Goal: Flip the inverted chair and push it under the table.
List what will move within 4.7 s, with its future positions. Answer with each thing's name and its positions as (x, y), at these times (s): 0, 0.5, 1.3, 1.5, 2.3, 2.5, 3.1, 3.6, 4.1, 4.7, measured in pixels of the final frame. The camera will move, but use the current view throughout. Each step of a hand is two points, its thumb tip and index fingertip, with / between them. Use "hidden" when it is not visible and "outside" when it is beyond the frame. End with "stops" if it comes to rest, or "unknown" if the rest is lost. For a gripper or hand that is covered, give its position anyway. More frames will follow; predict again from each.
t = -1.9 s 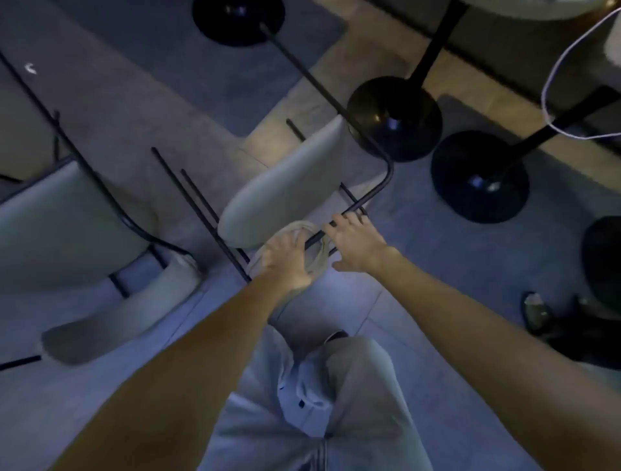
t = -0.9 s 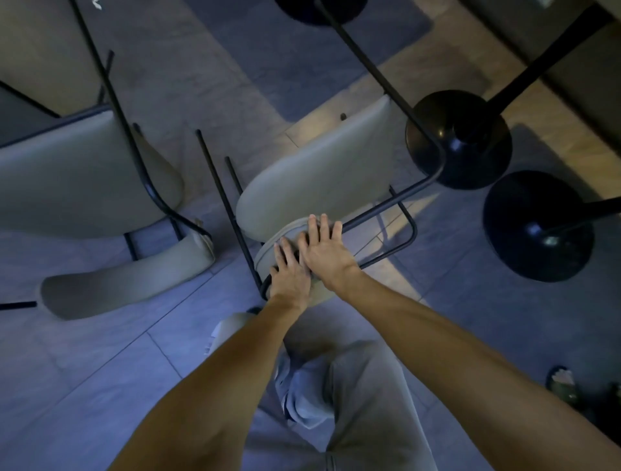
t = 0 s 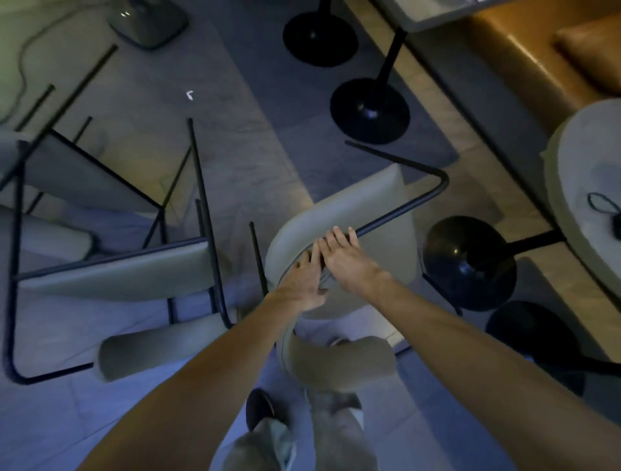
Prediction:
grey padded chair with black metal frame: (354, 228) (343, 228) (317, 200) (312, 197) (314, 184) (322, 167) (320, 168) (321, 150) (322, 117) (327, 91)
left hand: (328, 292)/(314, 240) (291, 180)/(285, 157) (244, 122)/(239, 87) (241, 115)/(235, 81) (239, 118)/(242, 98) (256, 145)/(259, 140) (261, 196)/(260, 179) (283, 172)/(277, 157) (292, 136)/(283, 119) (305, 87)/(294, 78)
right hand: (344, 265)/(323, 232) (307, 161)/(295, 152) (270, 89)/(265, 72) (263, 87)/(260, 68) (265, 103)/(256, 77) (265, 125)/(265, 109) (320, 207)/(309, 192) (339, 185)/(321, 175) (349, 132)/(332, 126) (349, 89)/(332, 85)

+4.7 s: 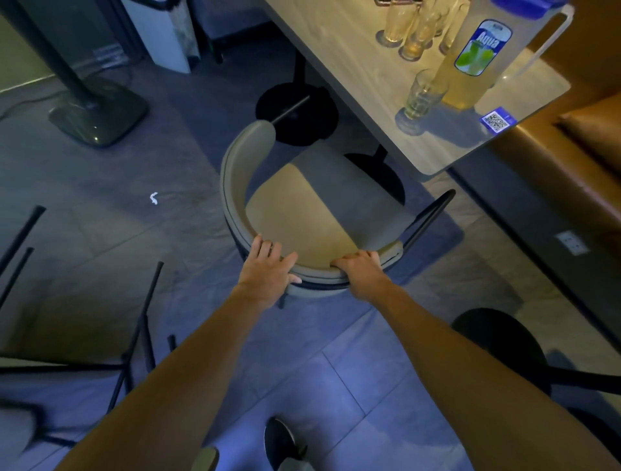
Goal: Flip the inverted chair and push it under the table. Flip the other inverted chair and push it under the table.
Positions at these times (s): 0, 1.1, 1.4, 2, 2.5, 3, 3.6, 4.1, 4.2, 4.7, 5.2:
grey padded chair with black metal frame: (315, 209) (319, 195) (318, 192) (323, 187) (323, 200) stops
grey padded chair with black metal frame: (150, 350) (150, 350) (150, 350) (150, 350) (150, 350) (150, 350) (150, 350) (150, 350) (150, 350) (150, 350) (177, 446)
left hand: (295, 282)/(278, 263) (309, 244)/(298, 223) (309, 244)/(297, 220) (289, 281)/(266, 266) outside outside outside outside outside outside outside
right hand: (354, 275)/(329, 262) (355, 245)/(336, 236) (356, 247)/(337, 235) (309, 286)/(302, 247) outside outside outside outside outside outside outside

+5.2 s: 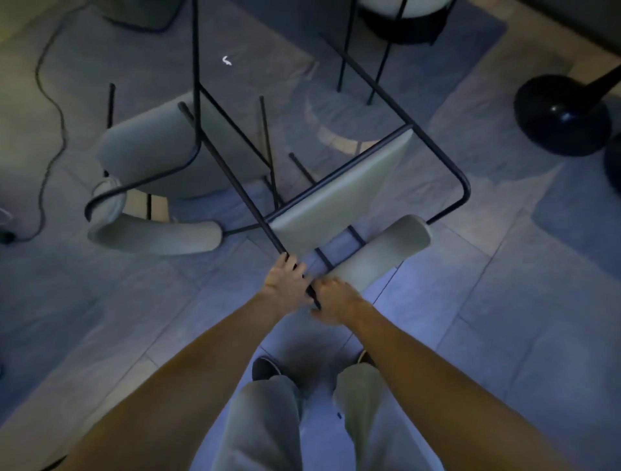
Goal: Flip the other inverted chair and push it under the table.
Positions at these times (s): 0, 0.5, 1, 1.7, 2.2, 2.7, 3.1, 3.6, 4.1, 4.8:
grey padded chair with black metal frame: (175, 151) (175, 151) (175, 151) (175, 151) (175, 151) (175, 151) (175, 151) (178, 162) (198, 173) (198, 165)
grey padded chair with black metal frame: (342, 194) (342, 197) (354, 208) (352, 229) (356, 223) (373, 225) (376, 222) (360, 237) stops
left hand: (310, 294)/(304, 275) (317, 291)/(307, 279) (346, 325)/(333, 307) (349, 346)/(338, 331) (341, 349)/(336, 332) (279, 297)/(270, 274) (102, 247)/(99, 225) (92, 177)/(94, 166) (132, 198)/(137, 180) (120, 166)/(124, 167)
right hand: (312, 307)/(315, 286) (319, 302)/(318, 295) (348, 329)/(345, 324) (354, 355)/(354, 352) (356, 361)/(356, 358) (301, 294)/(308, 281) (118, 215)/(133, 203) (131, 179)/(139, 175) (145, 191)/(146, 182) (137, 168)/(138, 162)

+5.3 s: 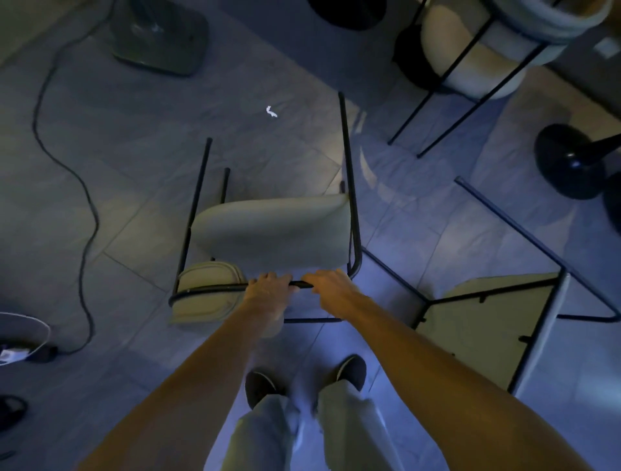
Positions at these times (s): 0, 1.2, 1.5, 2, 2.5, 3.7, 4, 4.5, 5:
grey padded chair with black metal frame: (272, 233) (280, 184) (278, 197) (285, 188) (296, 176) (303, 132) (308, 124) (306, 93) (305, 81)
left hand: (293, 285)/(285, 282) (294, 216)/(296, 202) (259, 237)/(275, 225) (255, 273)/(271, 243) (252, 287)/(265, 244) (267, 192)/(292, 137) (263, 148)/(267, 84) (244, 72)/(255, 11) outside
right hand: (321, 289)/(305, 278) (322, 199)/(318, 192) (319, 227)/(315, 220) (300, 250)/(300, 231) (271, 244)/(281, 247) (295, 151)/(308, 148) (277, 90)/(289, 88) (259, 9)/(274, 16) outside

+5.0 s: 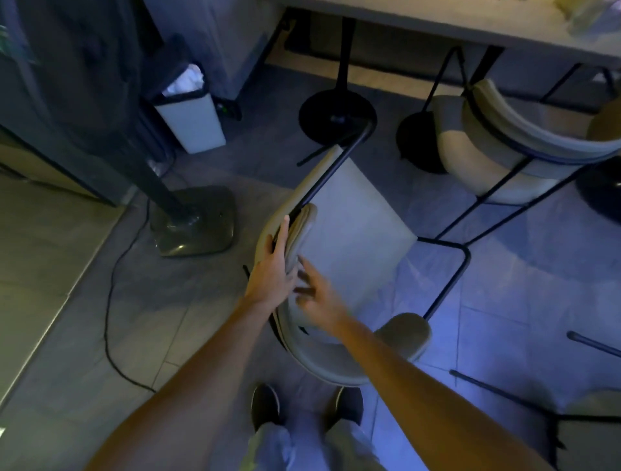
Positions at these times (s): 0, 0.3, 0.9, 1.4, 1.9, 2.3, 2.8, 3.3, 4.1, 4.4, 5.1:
grey padded chair with black metal frame: (344, 238) (342, 227) (338, 227) (330, 224) (328, 225) (318, 225) (308, 219) (308, 219) (312, 184) (307, 169) (300, 143)
left hand: (300, 259)/(284, 215) (276, 233)/(270, 189) (244, 282)/(251, 252) (270, 297)/(272, 295) (284, 303)/(296, 296) (276, 300)/(288, 287) (252, 282)/(257, 267) (244, 275)/(245, 261) (284, 211)/(277, 202) (290, 185)/(281, 177) (274, 137)/(271, 130)
right hand: (296, 297)/(294, 258) (260, 303)/(268, 262) (250, 290)/(259, 261) (324, 353)/(311, 323) (353, 328)/(336, 309) (338, 316)/(325, 297) (308, 286)/(296, 277) (296, 279)/(285, 268) (333, 203)/(317, 198) (334, 174)/(318, 170) (313, 128)/(302, 124)

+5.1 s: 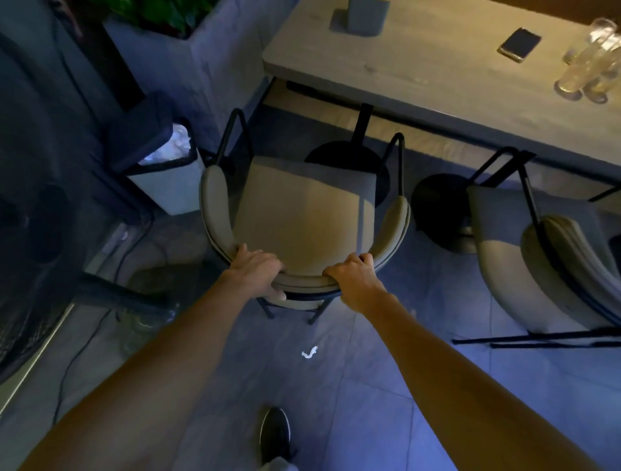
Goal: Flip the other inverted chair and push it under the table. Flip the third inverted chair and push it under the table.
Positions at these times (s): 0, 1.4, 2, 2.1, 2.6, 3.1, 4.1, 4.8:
grey padded chair with black metal frame: (306, 218) (310, 198) (310, 198) (310, 198) hidden hidden hidden hidden
left hand: (286, 297)/(281, 274) (326, 285)/(326, 263) unknown
right hand: (342, 286)/(325, 274) (355, 292)/(346, 260) unknown

